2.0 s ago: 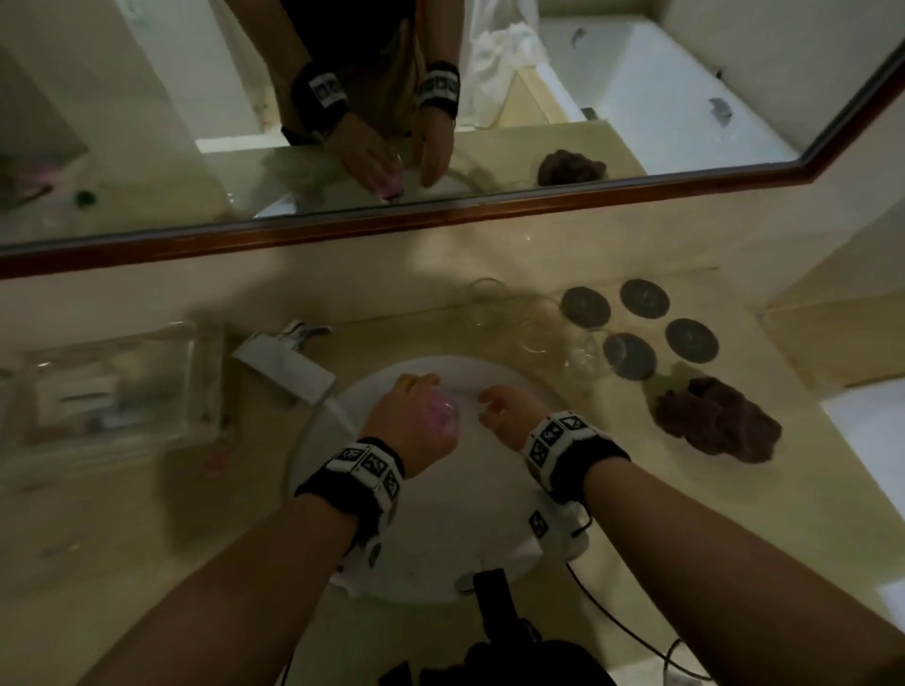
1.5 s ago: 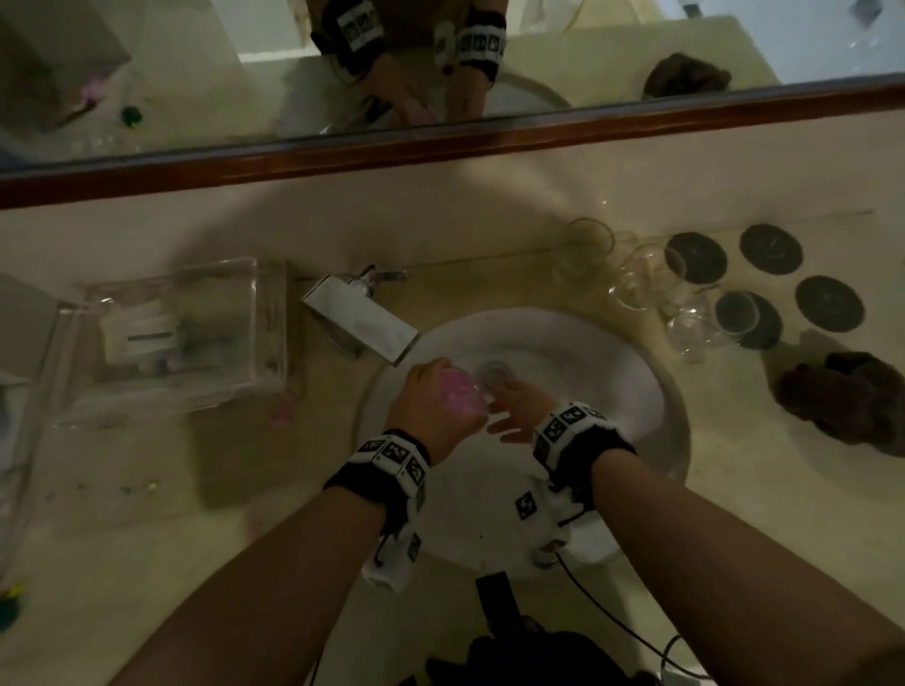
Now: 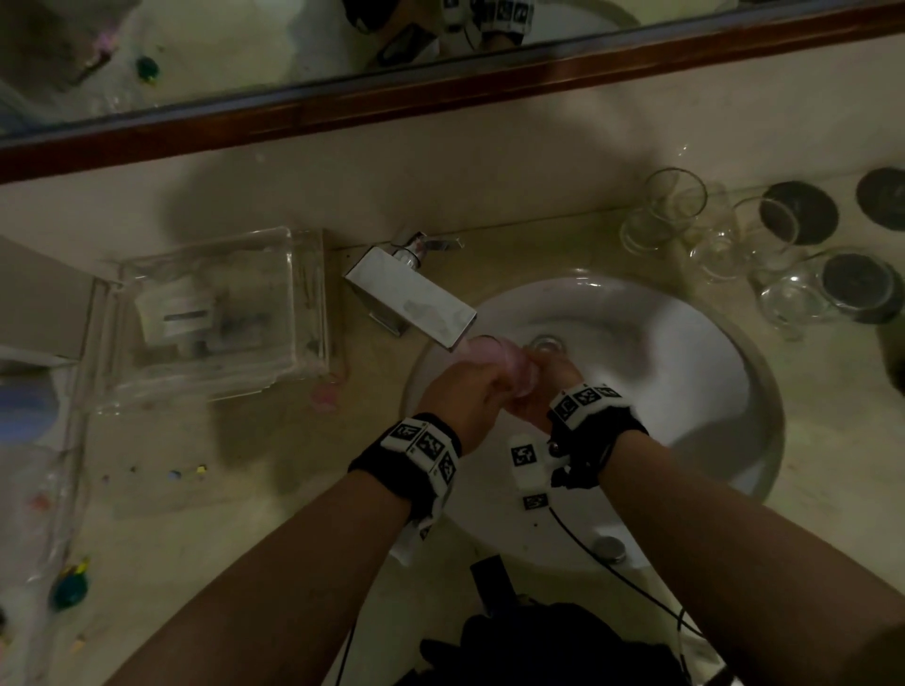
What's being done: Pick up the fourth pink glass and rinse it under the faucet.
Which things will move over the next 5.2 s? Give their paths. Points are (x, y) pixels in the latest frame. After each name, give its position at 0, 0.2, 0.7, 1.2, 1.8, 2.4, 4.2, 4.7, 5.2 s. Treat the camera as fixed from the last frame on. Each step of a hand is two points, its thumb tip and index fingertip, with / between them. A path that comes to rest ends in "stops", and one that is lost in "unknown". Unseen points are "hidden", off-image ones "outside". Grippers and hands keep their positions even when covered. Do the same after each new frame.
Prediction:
left hand: (507, 387)/(508, 385) (505, 389)/(509, 384) (510, 393)/(513, 391) (505, 395)/(504, 392) (493, 385)/(489, 373) (504, 385)/(508, 386) (514, 393)/(522, 388) (504, 382)/(499, 379) (507, 381)/(501, 374)
right hand: (519, 353)/(503, 356) (521, 352)/(502, 354) (532, 359)/(516, 358) (516, 335)/(522, 344) (521, 355)/(526, 353) (520, 352)/(499, 362) (505, 372)/(516, 347) unknown

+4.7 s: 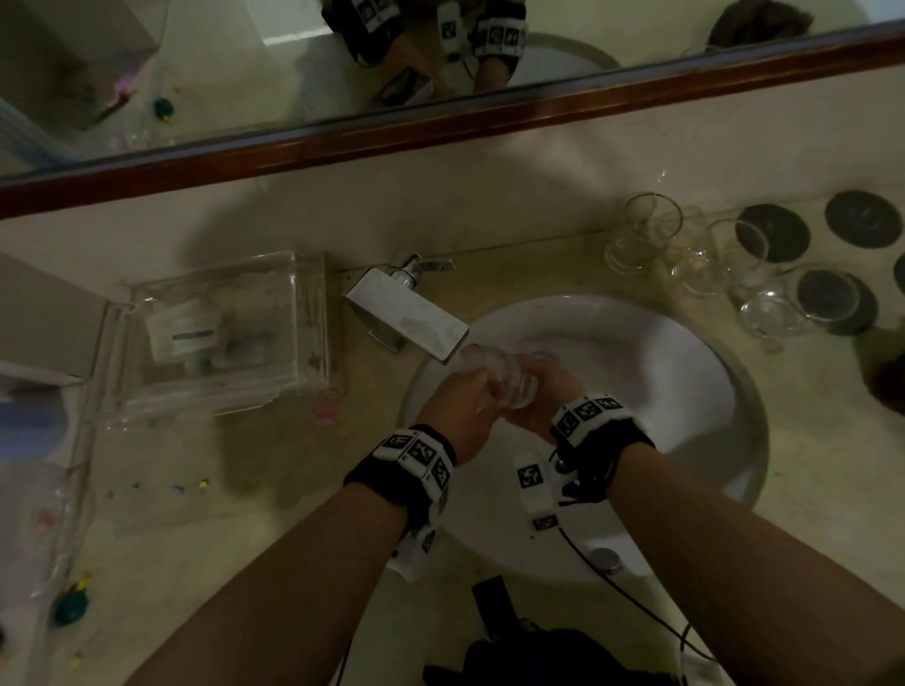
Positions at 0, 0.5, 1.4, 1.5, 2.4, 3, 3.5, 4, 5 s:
left hand: (497, 395)/(493, 392) (500, 394)/(494, 388) (506, 395)/(508, 392) (501, 400)/(501, 392) (494, 387)/(493, 382) (504, 393)/(502, 395) (501, 390)/(500, 390) (499, 390)/(499, 386) (516, 381)/(522, 380)

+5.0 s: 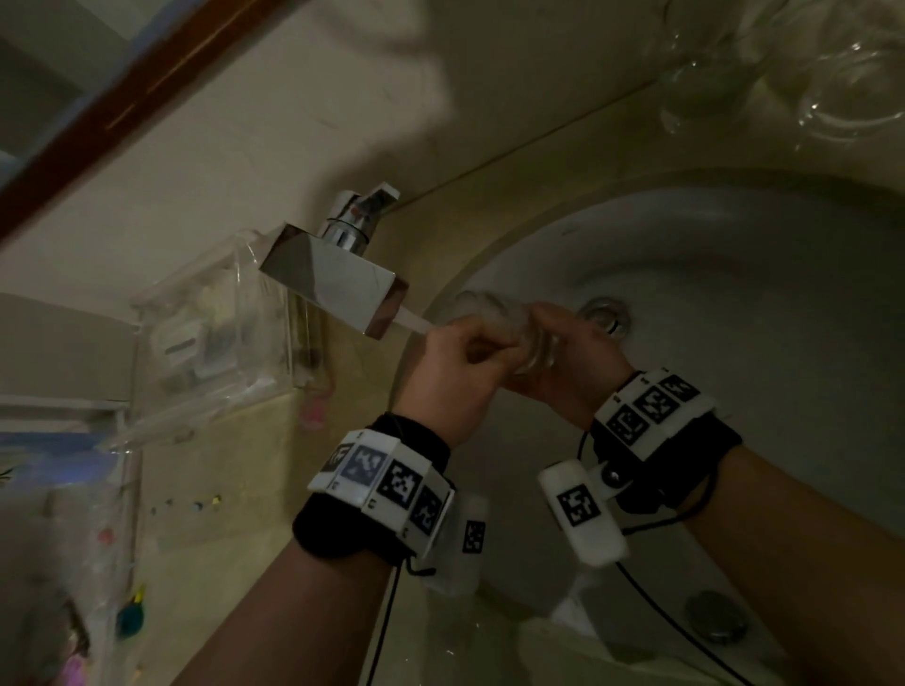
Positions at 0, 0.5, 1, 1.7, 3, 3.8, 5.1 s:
left hand: (525, 346)/(526, 343) (517, 339)/(515, 323) (520, 352)/(524, 334) (517, 342)/(515, 344) (521, 345)/(520, 350) (523, 349)/(529, 350) (533, 350)/(534, 342)
right hand: (520, 310)/(485, 325) (540, 294)/(497, 309) (535, 292)/(488, 313) (521, 310)/(491, 318) (525, 310)/(487, 320) (525, 311)/(495, 324) (542, 302)/(507, 314)

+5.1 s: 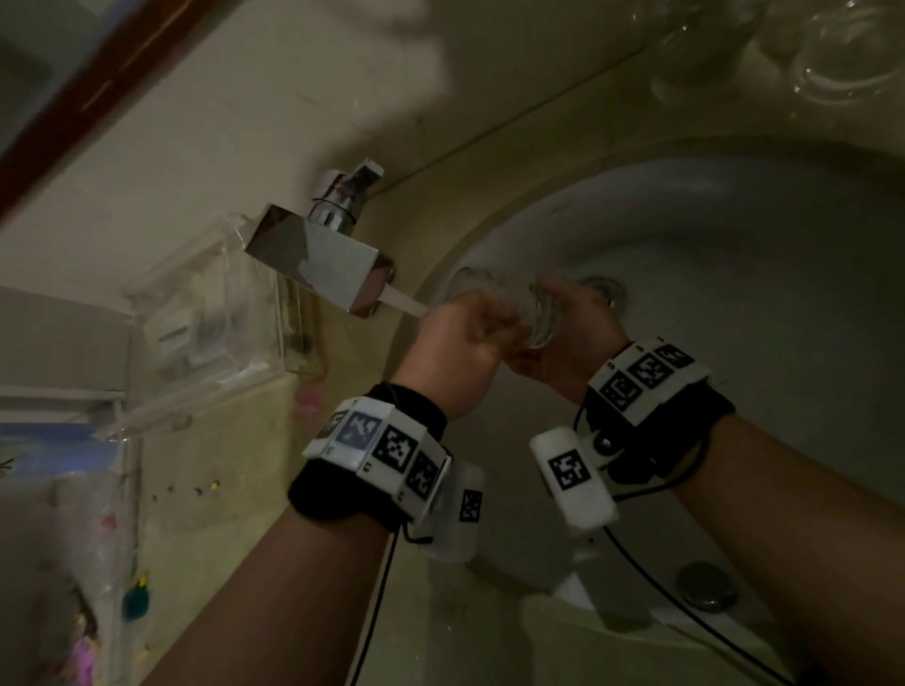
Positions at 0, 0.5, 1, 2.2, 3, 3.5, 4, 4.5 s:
left hand: (523, 327)/(524, 319) (505, 323)/(503, 326) (516, 323)/(508, 326) (518, 329)/(523, 321) (523, 333)/(528, 327) (522, 323)/(509, 316) (517, 329)/(518, 322) (519, 326)/(507, 322)
right hand: (533, 280)/(497, 293) (517, 293)/(484, 302) (507, 295)/(487, 302) (532, 263)/(482, 293) (539, 262)/(487, 289) (536, 267)/(486, 285) (530, 273)/(491, 295) (528, 274)/(485, 293)

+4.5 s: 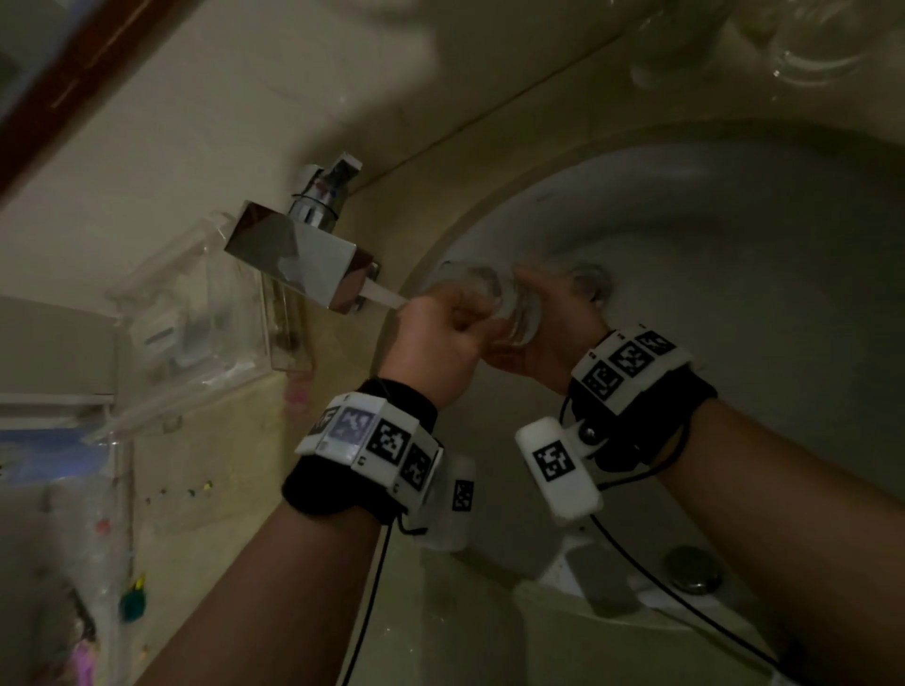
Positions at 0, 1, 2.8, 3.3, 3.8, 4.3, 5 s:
pink-stained drinking glass: (485, 300) (464, 327) (442, 324) (427, 315) (424, 329) (428, 326) (451, 322)
left hand: (503, 318)/(491, 315) (438, 284)/(454, 288) (413, 308)/(418, 305) (407, 307)/(391, 297) (407, 300)/(396, 300) (386, 296)/(416, 305) (417, 290)/(446, 297)
right hand: (513, 266)/(471, 286) (463, 272)/(469, 295) (422, 286)/(441, 297) unknown

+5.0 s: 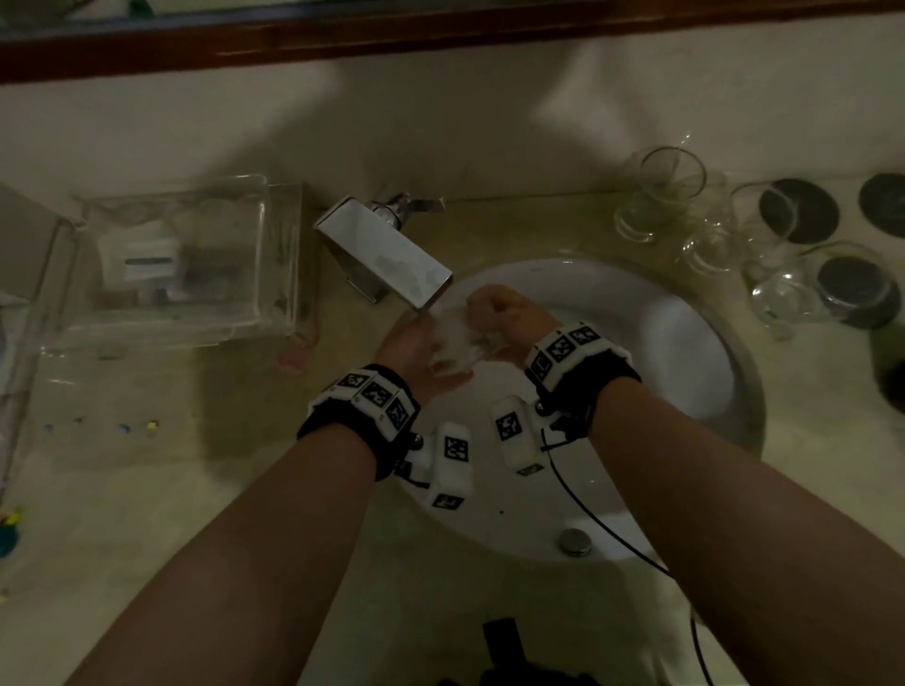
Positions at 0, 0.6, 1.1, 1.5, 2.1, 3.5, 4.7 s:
pink-stained drinking glass: (464, 339) (483, 321) (462, 336) (428, 341) (448, 337) (461, 338) (465, 334)
left hand: (446, 308)/(463, 320) (468, 312)/(473, 311) (468, 316)/(462, 310) (434, 319)/(416, 312) (440, 310)/(420, 298) (457, 315)/(441, 300) (486, 328)/(454, 305)
right hand: (477, 320)/(466, 305) (493, 295)/(505, 284) (461, 306)/(464, 319) (446, 310)/(445, 330) (453, 316)/(447, 318) (456, 303)/(465, 308) (478, 304)/(478, 320)

